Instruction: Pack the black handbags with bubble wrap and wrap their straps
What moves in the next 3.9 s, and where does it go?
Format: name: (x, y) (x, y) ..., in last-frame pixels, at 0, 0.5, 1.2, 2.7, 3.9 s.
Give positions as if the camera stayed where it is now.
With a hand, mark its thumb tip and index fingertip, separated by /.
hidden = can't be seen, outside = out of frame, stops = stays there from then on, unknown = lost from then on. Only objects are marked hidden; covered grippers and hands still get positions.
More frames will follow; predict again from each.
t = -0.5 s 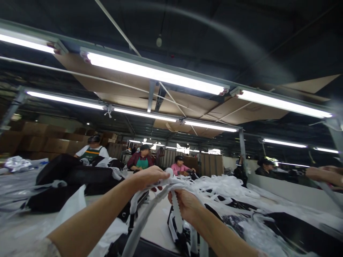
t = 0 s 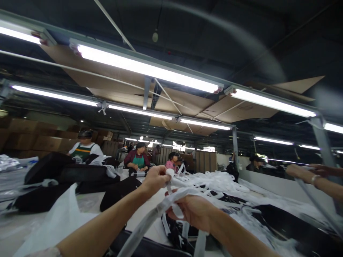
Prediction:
black handbag with white-wrapped handles: (147, 248) (155, 247) (143, 238) (147, 240) outside
white wrapping strip: (174, 200) (177, 207) (169, 177) (164, 174) hidden
left hand: (170, 176)/(168, 178) (164, 183)/(168, 184) (166, 172)/(166, 176) (159, 172)/(162, 177) (167, 175)/(166, 179)
right hand: (166, 198)/(168, 195) (163, 201)/(166, 197) (170, 170)/(170, 178) (164, 170)/(166, 171) (167, 167)/(167, 170)

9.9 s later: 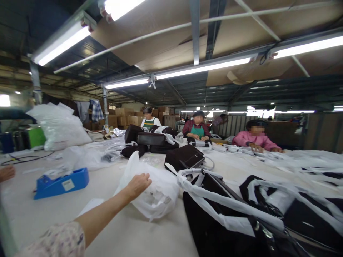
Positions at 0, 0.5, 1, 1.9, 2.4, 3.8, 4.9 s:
black handbag with white-wrapped handles: (228, 225) (228, 225) (228, 225) outside (241, 248) (264, 253) (289, 229)
white wrapping strip: hidden (131, 159) (183, 146) (310, 232) hidden hidden outside
left hand: (147, 186)/(147, 183) (143, 172)/(141, 172) (186, 155)/(183, 160) (307, 232)/(309, 234) (208, 202)/(215, 204) (272, 241)/(329, 253) outside

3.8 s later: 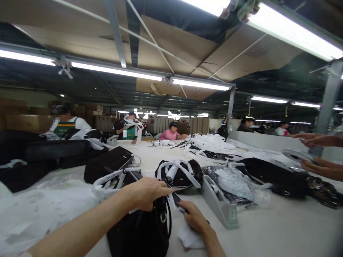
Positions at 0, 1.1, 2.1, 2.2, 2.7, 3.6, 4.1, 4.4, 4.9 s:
black handbag with white-wrapped handles: (138, 221) (134, 199) stops
white wrapping strip: hidden (191, 199) (195, 193) (196, 193) (196, 196) (193, 192) (186, 181) (183, 182) (181, 184)
left hand: (152, 207)/(172, 196) (161, 222)/(172, 199) (165, 205)/(166, 200) (166, 206)/(166, 201) (176, 208)/(174, 200) (181, 191)/(178, 196) (178, 191)/(176, 197) (178, 191)/(175, 197) (176, 196)/(174, 197)
right hand: (187, 215)/(177, 205) (183, 202)/(184, 208) (187, 193)/(189, 198) (188, 194)/(189, 199) (189, 195)/(191, 201) (192, 183)/(184, 179) (191, 182)/(187, 168) (190, 181)/(182, 170) (187, 184)/(178, 180)

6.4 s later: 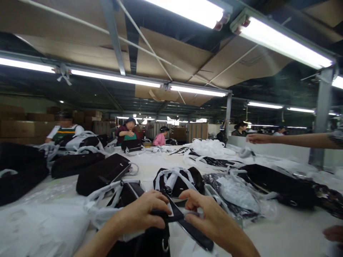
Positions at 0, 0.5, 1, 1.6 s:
white wrapping strip: (189, 214) (178, 220) hidden hidden
left hand: (166, 230)/(176, 222) (174, 227)/(176, 225) (167, 236)/(177, 219) (174, 230)/(177, 227)
right hand: (193, 217)/(180, 205) (185, 224)/(170, 212) unknown

